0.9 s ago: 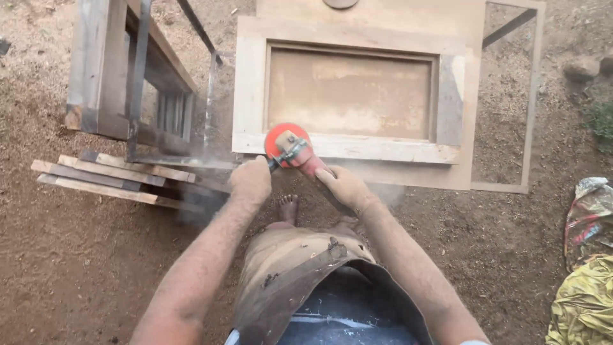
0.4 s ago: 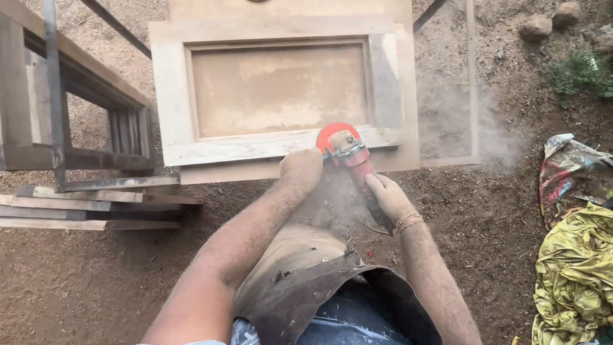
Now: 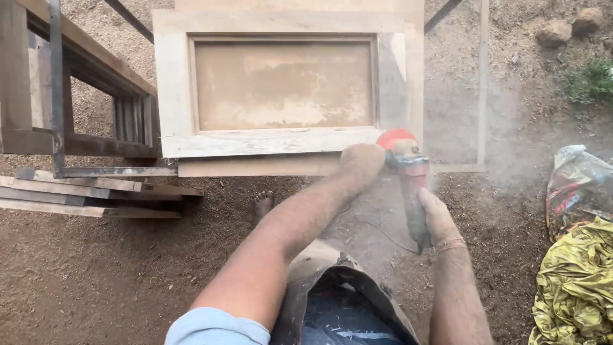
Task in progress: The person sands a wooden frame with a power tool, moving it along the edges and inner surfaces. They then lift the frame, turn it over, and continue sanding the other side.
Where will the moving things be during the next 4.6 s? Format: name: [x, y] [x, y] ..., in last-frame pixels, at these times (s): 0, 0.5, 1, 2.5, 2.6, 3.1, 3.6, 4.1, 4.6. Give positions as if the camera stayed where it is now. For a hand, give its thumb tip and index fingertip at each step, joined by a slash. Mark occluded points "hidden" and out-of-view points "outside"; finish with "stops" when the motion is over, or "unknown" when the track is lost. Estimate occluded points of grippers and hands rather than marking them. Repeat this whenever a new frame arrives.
red angle grinder with orange sanding disc: [411, 172] [263, 165] [314, 171] [363, 162] [335, 159] [343, 152] [428, 144] [418, 122] [417, 114]
left hand: [370, 162]/[371, 161] [223, 181]/[219, 180] [271, 177]/[268, 175] [323, 171]/[319, 167] [293, 170]/[290, 166] [300, 157]/[297, 156] [385, 136]/[383, 134] [380, 110]/[379, 110] [380, 99]/[379, 98]
right hand: [418, 187]/[410, 191] [277, 182]/[283, 180] [328, 193]/[329, 189] [379, 181]/[371, 183] [352, 177]/[349, 177] [356, 168]/[352, 168] [438, 163]/[426, 165] [430, 138]/[414, 145] [430, 125]/[416, 133]

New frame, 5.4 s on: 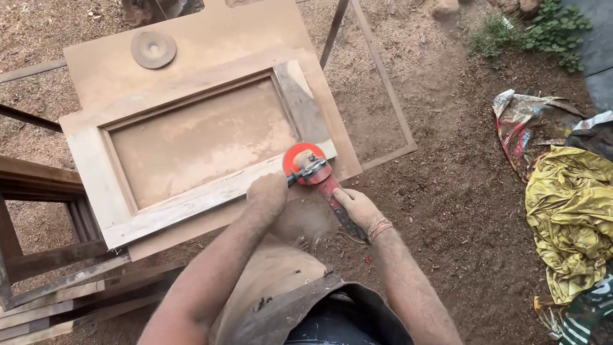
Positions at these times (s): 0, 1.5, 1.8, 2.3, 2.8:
red angle grinder with orange sanding disc: [321, 178] [327, 187] [315, 174] [389, 241] [417, 257]
left hand: [279, 188]/[280, 187] [285, 192]/[284, 192] [274, 181]/[275, 179] [361, 231]/[382, 219] [376, 277]/[399, 274]
right hand: [335, 190]/[333, 194] [341, 200]/[340, 203] [330, 189]/[330, 190] [367, 255]/[373, 243] [409, 253]/[400, 250]

